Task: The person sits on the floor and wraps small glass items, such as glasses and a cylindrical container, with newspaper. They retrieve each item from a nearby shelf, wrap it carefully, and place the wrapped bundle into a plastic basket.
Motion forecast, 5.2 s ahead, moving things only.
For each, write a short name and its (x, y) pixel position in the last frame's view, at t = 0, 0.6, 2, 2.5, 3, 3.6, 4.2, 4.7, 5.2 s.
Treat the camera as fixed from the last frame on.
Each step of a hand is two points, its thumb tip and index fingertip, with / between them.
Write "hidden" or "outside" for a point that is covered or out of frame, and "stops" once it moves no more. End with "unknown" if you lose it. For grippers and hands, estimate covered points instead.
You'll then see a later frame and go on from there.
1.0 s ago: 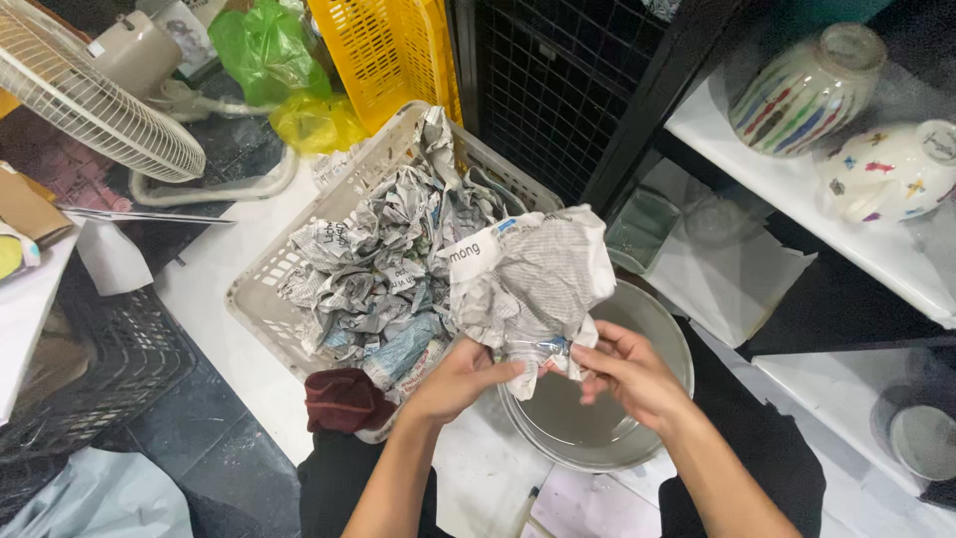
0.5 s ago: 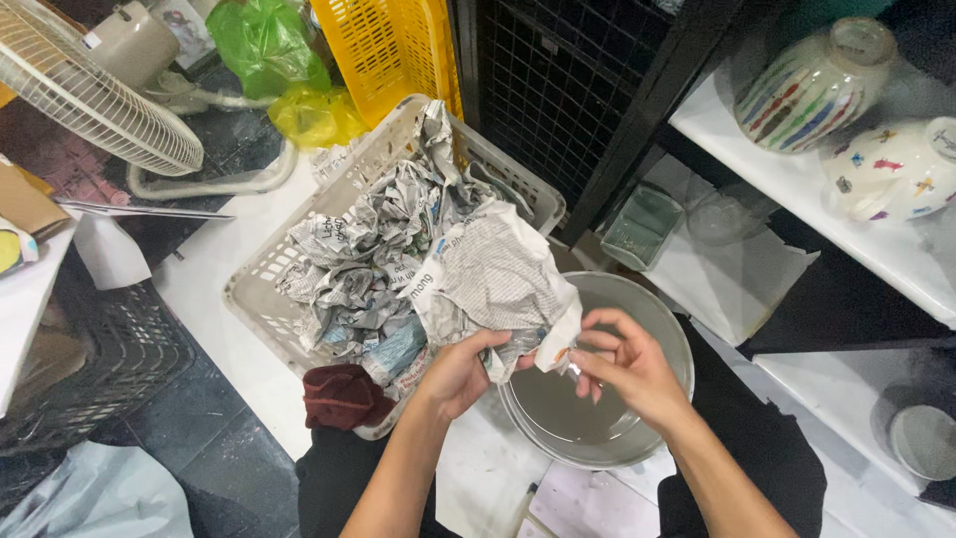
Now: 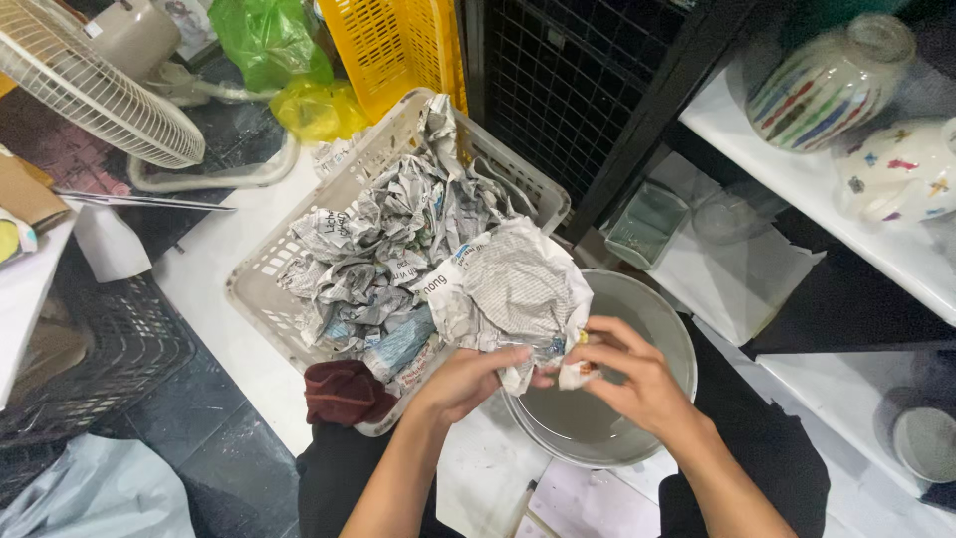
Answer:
crumpled newspaper sheet: (511, 299) (523, 293) (525, 285) (524, 300) (530, 305) (521, 303) (533, 325) stops
left hand: (525, 352)/(538, 351) (533, 366)/(517, 318) (517, 336)/(518, 315) (521, 338)/(520, 318) (518, 339)/(512, 311) (519, 341)/(495, 296) (549, 375)/(547, 343) (540, 368)/(546, 341) (531, 362)/(531, 322)
right hand: (584, 382)/(569, 357) (589, 341)/(585, 327) (575, 354)/(575, 338) (574, 354)/(603, 353) (554, 377)/(567, 362) (553, 375)/(554, 355) (564, 362)/(570, 362) (564, 362)/(548, 341) (555, 366)/(561, 340)

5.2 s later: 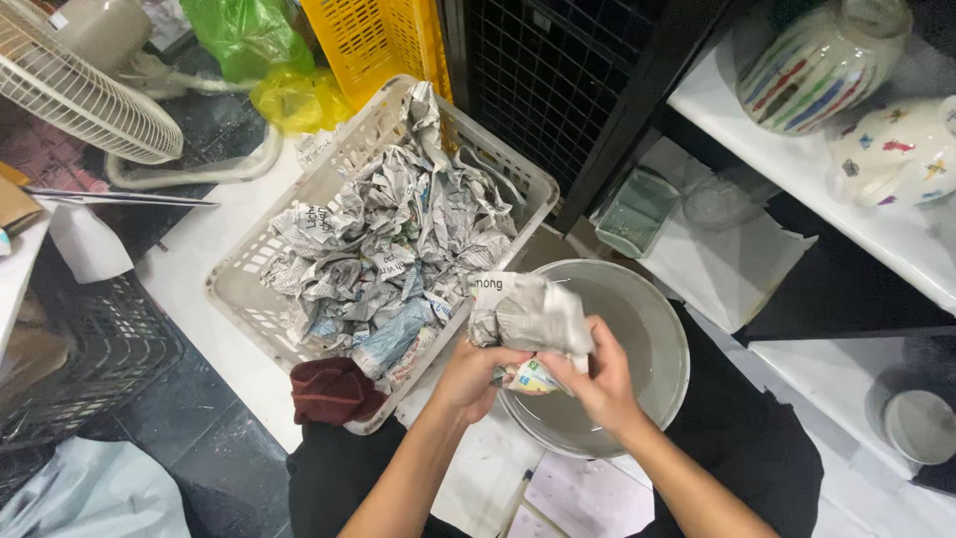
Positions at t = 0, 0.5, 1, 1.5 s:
crumpled newspaper sheet: (529, 326) (556, 311) stops
left hand: (527, 356)/(526, 316) (512, 343)/(536, 319) (511, 345)/(527, 335) (515, 339)/(524, 340)
right hand: (551, 360)/(557, 333) (570, 337)/(565, 318) (573, 333)/(569, 316) (566, 338)/(560, 325)

